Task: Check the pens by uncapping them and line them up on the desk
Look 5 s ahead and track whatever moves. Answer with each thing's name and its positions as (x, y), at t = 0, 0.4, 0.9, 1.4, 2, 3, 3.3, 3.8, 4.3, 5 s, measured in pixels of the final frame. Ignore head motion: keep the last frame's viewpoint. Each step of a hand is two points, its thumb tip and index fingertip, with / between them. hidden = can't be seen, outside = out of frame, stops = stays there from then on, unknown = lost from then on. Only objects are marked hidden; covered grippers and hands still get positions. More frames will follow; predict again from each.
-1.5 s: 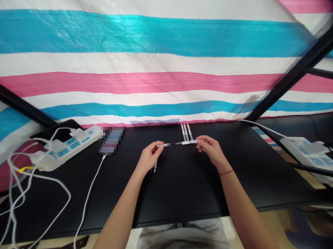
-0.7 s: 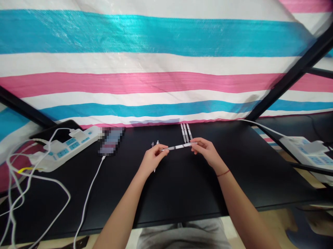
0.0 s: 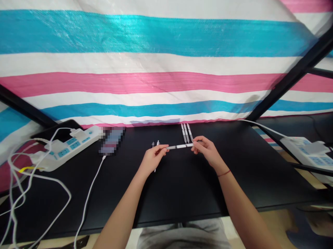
white pen with gray grip: (181, 146) (180, 146) (180, 145) (180, 146) (180, 146) (188, 148) (182, 147) (181, 150) (180, 154) (180, 155)
left hand: (166, 149)/(168, 146) (165, 149)/(167, 145) (164, 148)/(166, 144) (164, 148)/(166, 145) (165, 148)/(167, 145) (185, 165)/(186, 153) (184, 163)/(185, 157) (183, 160)/(181, 160) (184, 161)/(177, 144) (183, 160)/(176, 144)
right hand: (194, 143)/(193, 142) (193, 144)/(192, 142) (192, 147)/(190, 141) (194, 143)/(193, 151) (193, 146)/(192, 146) (193, 140)/(194, 131) (181, 143)/(181, 131) (181, 145)/(180, 133) (180, 146)/(179, 136) (179, 147)/(178, 136)

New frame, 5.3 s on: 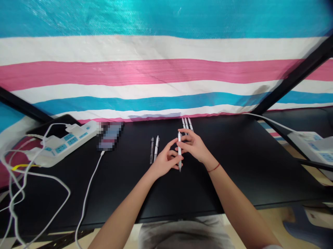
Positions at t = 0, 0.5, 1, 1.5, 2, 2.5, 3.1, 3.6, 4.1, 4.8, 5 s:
white pen with gray grip: (180, 151) (180, 151) (180, 150) (180, 151) (179, 150) (179, 150) (178, 148) (175, 130) (195, 127) stops
white pen with gray grip: (156, 149) (156, 149) (156, 149) (156, 149) (156, 149) (156, 149) (156, 149) (156, 149) (156, 152) (173, 147) (175, 144)
left hand: (183, 157)/(177, 140) (183, 156)/(181, 149) (182, 156)/(180, 147) (182, 156)/(180, 147) (182, 156)/(180, 146) (182, 156)/(181, 146) (181, 155)/(180, 144) (170, 144)/(167, 137) (157, 146)/(155, 149) (172, 151)/(173, 149) (171, 150)/(172, 148)
right hand: (180, 143)/(178, 131) (180, 143)/(180, 132) (179, 143)/(180, 131) (179, 143)/(179, 131) (179, 142)/(180, 130) (180, 142)/(180, 130) (180, 140)/(181, 126) (180, 141)/(179, 141) (197, 132)/(197, 135) (179, 139)/(179, 145) (182, 137)/(182, 141)

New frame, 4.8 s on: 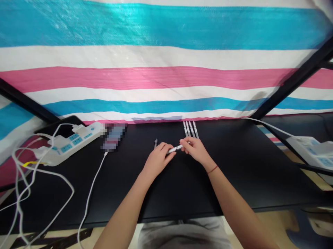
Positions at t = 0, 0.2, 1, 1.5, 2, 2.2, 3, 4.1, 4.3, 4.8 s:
white pen with gray grip: (175, 149) (177, 146) (179, 147) (178, 146) (179, 145) (178, 144) (177, 143) (182, 140) (185, 137) (188, 136)
left hand: (174, 153)/(175, 150) (172, 152)/(173, 149) (174, 151)/(173, 155) (171, 150)/(172, 151) (172, 150)/(174, 147) (170, 149)/(173, 146) (167, 147)/(168, 146) (164, 145)/(166, 145) (161, 144)/(163, 142) (163, 144)/(162, 141)
right hand: (181, 141)/(181, 147) (183, 139)/(183, 143) (187, 142)/(187, 146) (188, 138)/(190, 147) (188, 140)/(187, 144) (187, 143)/(186, 140) (187, 139)/(187, 137) (192, 139)/(193, 136) (196, 136)/(197, 135) (200, 135)/(200, 134)

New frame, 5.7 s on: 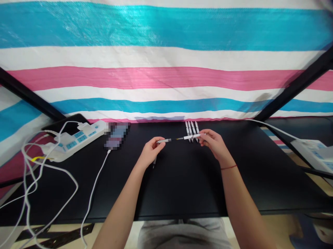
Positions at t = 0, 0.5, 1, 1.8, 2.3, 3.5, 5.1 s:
white pen with gray grip: (188, 138) (180, 140) (179, 140) (178, 141) (178, 141) (177, 142) (182, 141)
left hand: (165, 143)/(165, 141) (168, 146)/(168, 142) (167, 143)/(168, 141) (167, 145)/(166, 142) (166, 145)/(166, 141) (166, 145)/(166, 141) (174, 146)/(177, 151)
right hand: (201, 134)/(200, 134) (192, 138)/(191, 137) (191, 138)/(192, 139) (191, 143)/(190, 140) (191, 142)/(190, 141) (189, 142)/(188, 143) (192, 135)/(191, 130)

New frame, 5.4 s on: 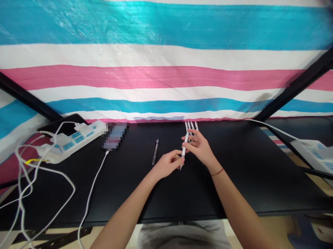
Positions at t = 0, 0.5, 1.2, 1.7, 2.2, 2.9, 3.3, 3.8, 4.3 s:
white pen with gray grip: (184, 149) (184, 154) (184, 153) (184, 153) (184, 153) (184, 153) (184, 153) (170, 138) (206, 130)
left hand: (185, 159)/(186, 157) (186, 160)/(185, 160) (186, 159)/(185, 160) (187, 159)/(183, 160) (186, 158)/(183, 159) (186, 158)/(183, 160) (186, 159)/(183, 159) (176, 148)/(174, 148) (159, 145)/(156, 146)
right hand: (184, 144)/(187, 131) (183, 145)/(183, 135) (184, 146)/(185, 134) (184, 147)/(185, 135) (184, 145)/(185, 134) (184, 145)/(186, 134) (184, 145)/(187, 135) (175, 155)/(177, 153) (204, 135)/(205, 142)

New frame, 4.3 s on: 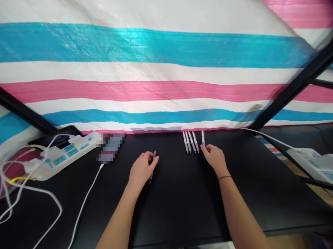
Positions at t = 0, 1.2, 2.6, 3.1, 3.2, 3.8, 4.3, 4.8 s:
dark gray pen: (152, 166) (174, 158) (175, 157) (177, 157) (176, 157) (175, 157) (175, 163) (172, 161)
left hand: (156, 157)/(154, 158) (169, 162)/(173, 158) (168, 161)/(170, 161) (169, 161)/(169, 160) (169, 161)/(170, 160) (169, 160)/(169, 159) (161, 156)/(155, 141) (142, 149)/(142, 141)
right hand: (202, 145)/(204, 153) (179, 158)/(177, 153) (183, 156)/(182, 157) (183, 153)/(183, 157) (183, 154)/(183, 157) (182, 156)/(181, 156) stops

